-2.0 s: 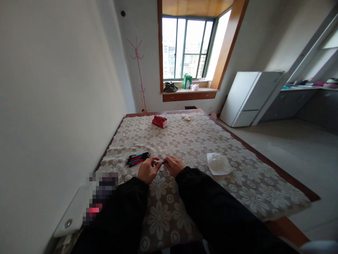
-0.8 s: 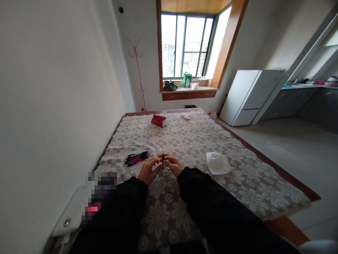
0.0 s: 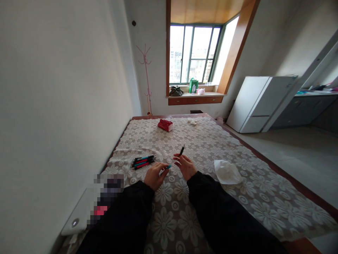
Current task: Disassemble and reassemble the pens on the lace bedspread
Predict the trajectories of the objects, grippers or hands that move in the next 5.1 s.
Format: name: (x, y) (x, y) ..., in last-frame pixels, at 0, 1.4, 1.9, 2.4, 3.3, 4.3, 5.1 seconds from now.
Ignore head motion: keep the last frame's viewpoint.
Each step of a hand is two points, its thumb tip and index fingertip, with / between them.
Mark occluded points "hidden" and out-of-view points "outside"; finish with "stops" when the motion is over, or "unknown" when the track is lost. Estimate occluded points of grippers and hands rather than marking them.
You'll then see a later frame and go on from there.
left hand: (167, 170)/(169, 167) (163, 169)/(166, 167) (167, 170)/(169, 167) (163, 169)/(164, 167) (168, 172)/(169, 167) (161, 163)/(158, 157) (162, 164)/(159, 159)
right hand: (181, 156)/(178, 155) (174, 169)/(172, 168) (173, 163)/(171, 164) (170, 174)/(171, 174) (172, 168)/(171, 167) (172, 170)/(169, 167) (180, 163)/(178, 162)

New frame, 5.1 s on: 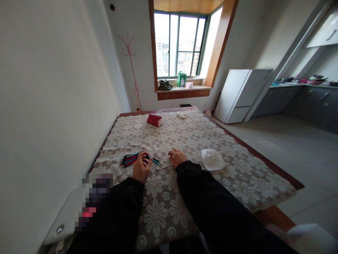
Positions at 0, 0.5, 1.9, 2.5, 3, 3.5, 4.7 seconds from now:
left hand: (152, 158)/(148, 154) (155, 161)/(154, 158) (155, 161)/(155, 157) (155, 161)/(156, 157) (155, 161)/(157, 159) stops
right hand: (170, 156)/(168, 155) (163, 160)/(161, 160) (165, 157)/(165, 157) (164, 157)/(164, 158) stops

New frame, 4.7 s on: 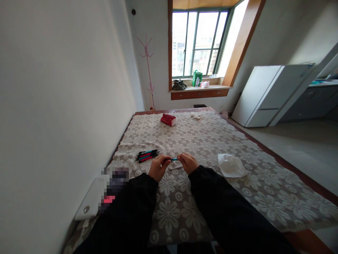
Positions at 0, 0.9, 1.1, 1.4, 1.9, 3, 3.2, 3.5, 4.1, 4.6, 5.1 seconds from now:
teal pen barrel: (173, 159) (172, 159) (173, 160) (173, 160) (173, 159) (172, 160) (172, 160) (172, 159) (172, 160) (171, 161) (166, 156)
right hand: (178, 158)/(177, 160) (177, 160)/(175, 159) (178, 159)/(176, 161) (177, 159)/(175, 161) (177, 159)/(176, 159) (177, 159)/(178, 165) (177, 159)/(176, 161) (177, 160)/(177, 160) (177, 159)/(177, 163) (175, 162)/(175, 161) (175, 167)/(175, 169)

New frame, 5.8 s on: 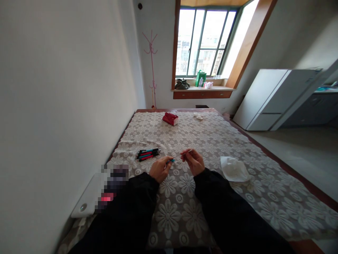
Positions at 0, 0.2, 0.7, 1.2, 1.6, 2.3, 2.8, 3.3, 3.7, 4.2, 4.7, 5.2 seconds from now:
teal pen barrel: (171, 161) (172, 159) (172, 161) (171, 161) (172, 160) (173, 161) (163, 154) (163, 157) (164, 160) (166, 162) stops
black pen grip section: (170, 159) (170, 159) (170, 159) (170, 159) (170, 159) (170, 159) (170, 159) (175, 163) (175, 167) (182, 152) (182, 154) (177, 156)
thin white ink refill: (184, 154) (179, 155) (182, 155) (183, 155) (182, 156) (179, 161) hidden hidden hidden hidden hidden hidden
left hand: (170, 162)/(173, 160) (171, 163)/(175, 159) (172, 163)/(175, 160) (172, 163)/(174, 159) (172, 163)/(175, 159) (174, 165)/(175, 161) (163, 156)/(166, 154) (166, 156)/(167, 156) (170, 158)/(170, 158) (171, 160)/(171, 161) stops
right hand: (186, 153)/(185, 153) (183, 155)/(181, 156) (186, 154)/(184, 154) (187, 152)/(185, 153) (181, 157)/(178, 157) (175, 162)/(177, 162) (176, 164)/(173, 157) (175, 166)/(174, 165) (176, 169)/(173, 165) (184, 152)/(181, 151) (185, 153)/(186, 151) (180, 157)/(180, 155)

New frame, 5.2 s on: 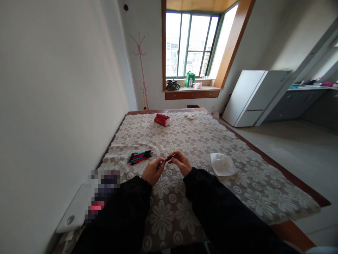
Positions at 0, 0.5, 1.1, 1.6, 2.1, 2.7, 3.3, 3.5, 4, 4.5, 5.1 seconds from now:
teal pen barrel: (160, 165) (161, 163) (163, 164) (162, 164) (164, 164) (160, 162) (161, 161) (161, 163) (160, 164) (161, 165) (169, 166)
black pen grip section: (169, 158) (167, 161) (169, 163) (168, 164) (167, 163) (164, 160) (164, 159) (165, 161) (165, 161) (166, 164) (172, 165)
right hand: (172, 158)/(172, 156) (169, 162)/(171, 161) (170, 158)/(174, 169) (170, 161)/(173, 167) (168, 162)/(170, 164) (171, 164)/(169, 161) (173, 158)/(172, 157) (172, 159)/(172, 157) (172, 161)/(171, 160) (168, 162)/(169, 162) (170, 160)/(179, 169)

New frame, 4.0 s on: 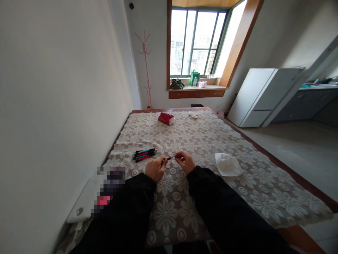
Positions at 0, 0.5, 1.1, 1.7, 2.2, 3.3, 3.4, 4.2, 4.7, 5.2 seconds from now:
teal pen barrel: (164, 162) (165, 163) (173, 164) (171, 163) (167, 162) (157, 157) (157, 158) (161, 160) stops
black pen grip section: (169, 159) (170, 162) (176, 163) (175, 161) (173, 160) (173, 165) stops
left hand: (166, 160)/(167, 162) (170, 164)/(170, 161) (171, 163)/(170, 167) (169, 161)/(169, 166) (166, 159)/(165, 167) (161, 155)/(161, 155) (161, 156)/(161, 155) (163, 160)/(166, 158) stops
right hand: (176, 159)/(175, 158) (172, 160)/(173, 160) (174, 159)/(183, 167) (174, 158)/(175, 162) (172, 162)/(171, 162) (173, 167)/(170, 165) (172, 168)/(170, 165) (176, 164)/(172, 163) (175, 166)/(174, 166) (180, 160)/(178, 161)

